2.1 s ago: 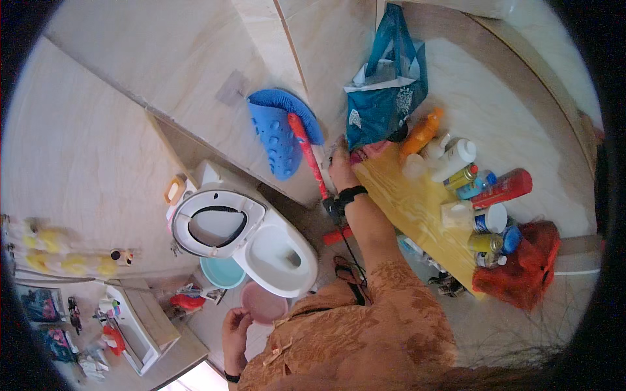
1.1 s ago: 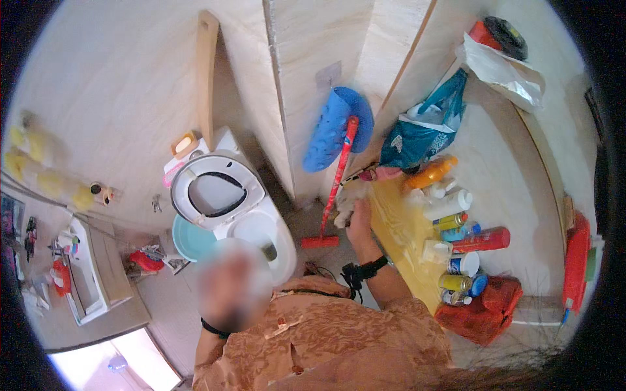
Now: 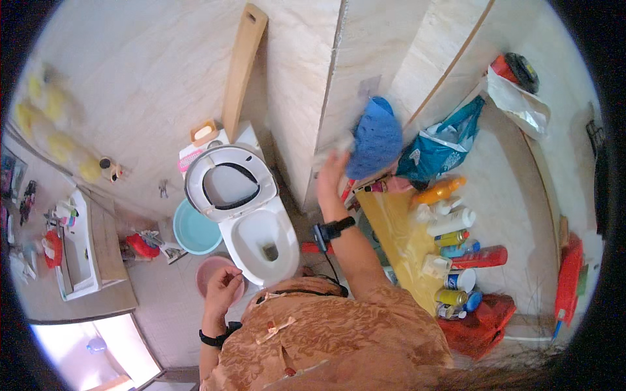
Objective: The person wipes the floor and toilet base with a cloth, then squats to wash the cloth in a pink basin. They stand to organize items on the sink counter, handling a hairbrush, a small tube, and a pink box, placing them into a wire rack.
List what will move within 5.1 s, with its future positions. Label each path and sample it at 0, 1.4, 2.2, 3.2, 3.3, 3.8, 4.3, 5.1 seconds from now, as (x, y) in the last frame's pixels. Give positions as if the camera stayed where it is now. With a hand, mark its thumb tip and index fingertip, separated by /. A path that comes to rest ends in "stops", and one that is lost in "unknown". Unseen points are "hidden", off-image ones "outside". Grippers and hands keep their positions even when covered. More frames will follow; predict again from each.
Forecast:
beige printed cloth: (337, 149) (328, 121) (325, 28) outside (300, 27) (294, 31) (286, 78) (316, 173)
left hand: (240, 277)/(239, 273) (242, 278)/(241, 275) (231, 295)/(230, 291) (231, 308)/(227, 306) (230, 312)/(228, 309) (224, 315)/(221, 312) (221, 317)/(219, 314) (229, 328)/(227, 325)
right hand: (334, 150)/(346, 147) (304, 136)/(323, 118) (324, 65)/(311, 48) (305, 5)/outside (302, 53)/(300, 37) (295, 53)/(293, 38) (288, 96)/(287, 83) (318, 187)/(317, 180)

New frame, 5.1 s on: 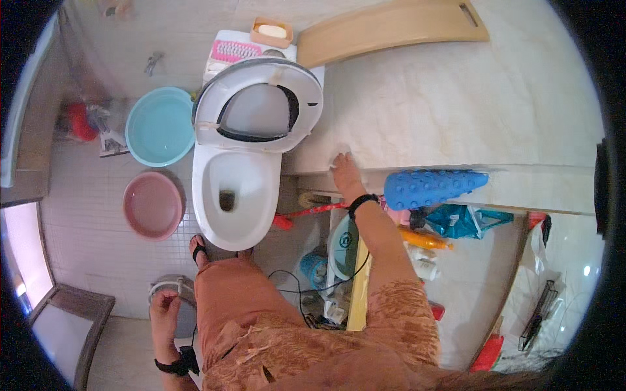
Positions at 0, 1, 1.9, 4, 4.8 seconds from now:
beige printed cloth: (341, 156) (318, 159) (306, 161) (315, 144) (432, 122)
left hand: (177, 301)/(175, 297) (190, 300)/(189, 296) (209, 298)/(208, 294) (226, 293)/(224, 290) (213, 292)/(213, 286)
right hand: (337, 172)/(336, 163) (315, 175)/(315, 167) (306, 174)/(307, 168) (307, 156)/(308, 147) (422, 137)/(421, 121)

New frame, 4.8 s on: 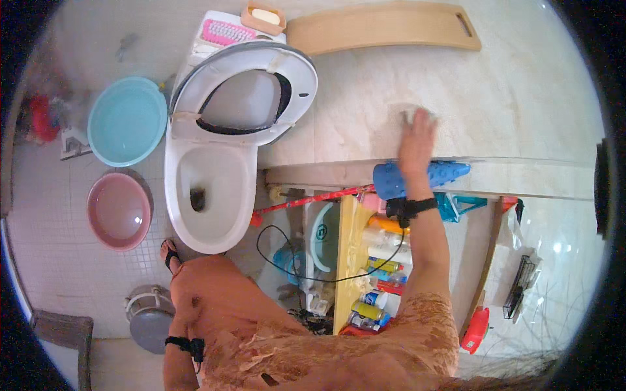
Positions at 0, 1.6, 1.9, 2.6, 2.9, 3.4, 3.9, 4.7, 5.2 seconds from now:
beige printed cloth: (419, 117) (343, 186) (408, 132) (344, 158) (275, 213) (190, 258) (138, 235) (138, 306) (138, 307)
left hand: (201, 301)/(198, 294) (188, 302)/(186, 297) (177, 289)/(170, 283) (158, 292)/(151, 287) (149, 315)/(142, 312) (164, 332)/(157, 325) (87, 315)/(84, 306) (92, 310)/(92, 299) (51, 337)/(52, 331)
right hand: (409, 131)/(408, 115) (360, 187)/(349, 170) (412, 159)/(411, 134) (343, 164)/(338, 157) (280, 217)/(276, 197) (205, 243)/(187, 229) (143, 231)/(144, 215) (148, 304)/(147, 295) (147, 310)/(147, 299)

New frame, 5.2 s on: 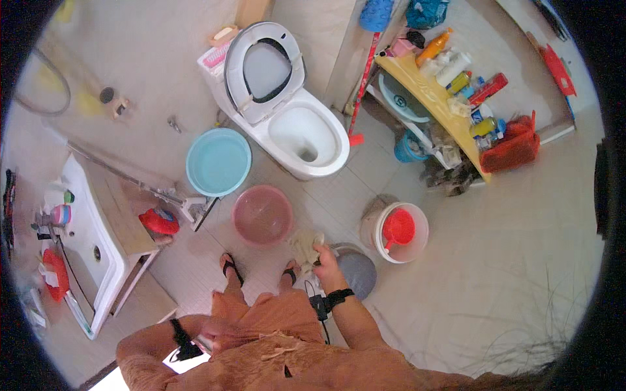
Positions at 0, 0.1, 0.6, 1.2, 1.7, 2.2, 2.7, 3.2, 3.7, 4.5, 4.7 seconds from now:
beige printed cloth: (306, 248) (302, 246) (281, 243) (263, 230) (272, 225) (297, 211) (270, 211) (273, 219) (270, 222) (268, 220) (266, 218)
left hand: (240, 334)/(243, 334) (228, 342)/(237, 339) (266, 319)/(278, 315) (264, 298)/(270, 294) (246, 224)/(249, 222) (241, 205)/(242, 205) (254, 197)/(257, 196) (262, 218)/(263, 216) (263, 217)/(263, 216) (261, 213)/(265, 213) (254, 213)/(259, 214)
right hand: (313, 243)/(310, 237) (308, 242)/(305, 236) (286, 239)/(283, 234) (269, 226)/(268, 221) (272, 222)/(272, 218) (291, 207)/(288, 201) (270, 208)/(272, 203) (276, 217)/(284, 209) (275, 215)/(279, 212) stops

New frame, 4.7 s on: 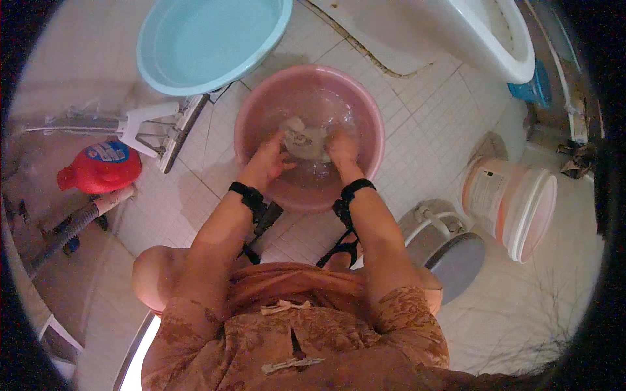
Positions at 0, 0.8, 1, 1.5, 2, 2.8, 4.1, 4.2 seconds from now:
beige printed cloth: (306, 142) (307, 141) (284, 136) (305, 157) (284, 143) (284, 130) (280, 153) (286, 157)
left hand: (284, 131)/(291, 134) (283, 129)/(288, 132) (280, 127)/(287, 129) (294, 138)/(304, 140) (273, 130)/(285, 129) (266, 128)/(277, 131) (283, 140)/(286, 136) (287, 139)/(289, 135)
right hand: (323, 130)/(326, 128) (333, 127)/(338, 129) (292, 134)/(293, 135) (311, 132)/(316, 129) (273, 146)/(271, 141) (288, 133)/(289, 131) (280, 139)/(279, 139) (291, 134)/(288, 138)

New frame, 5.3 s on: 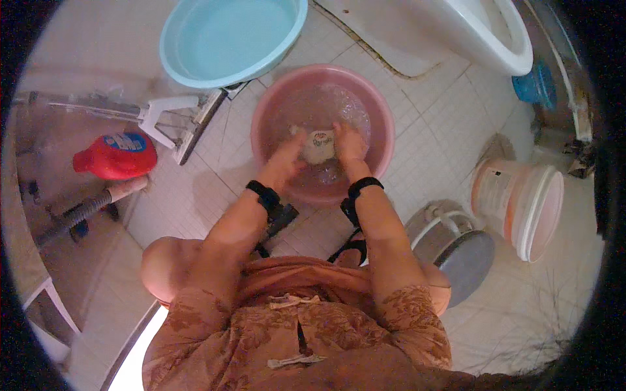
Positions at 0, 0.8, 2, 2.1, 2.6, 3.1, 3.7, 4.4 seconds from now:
beige printed cloth: (318, 146) (303, 130) (318, 137) (318, 138) (309, 123) (324, 138) (314, 143) (317, 129)
left hand: (302, 128)/(310, 131) (299, 130)/(309, 129) (301, 125)/(306, 123) (296, 127)/(300, 127) (303, 118)/(313, 119) (304, 125)/(309, 129) (326, 135)/(331, 127) (305, 133)/(302, 132)
right hand: (339, 129)/(343, 126) (289, 136)/(295, 134) (338, 121)/(344, 122) (336, 122)/(342, 124) (291, 128)/(291, 135) (347, 119)/(351, 120) (311, 125)/(314, 121) (328, 132)/(335, 121)

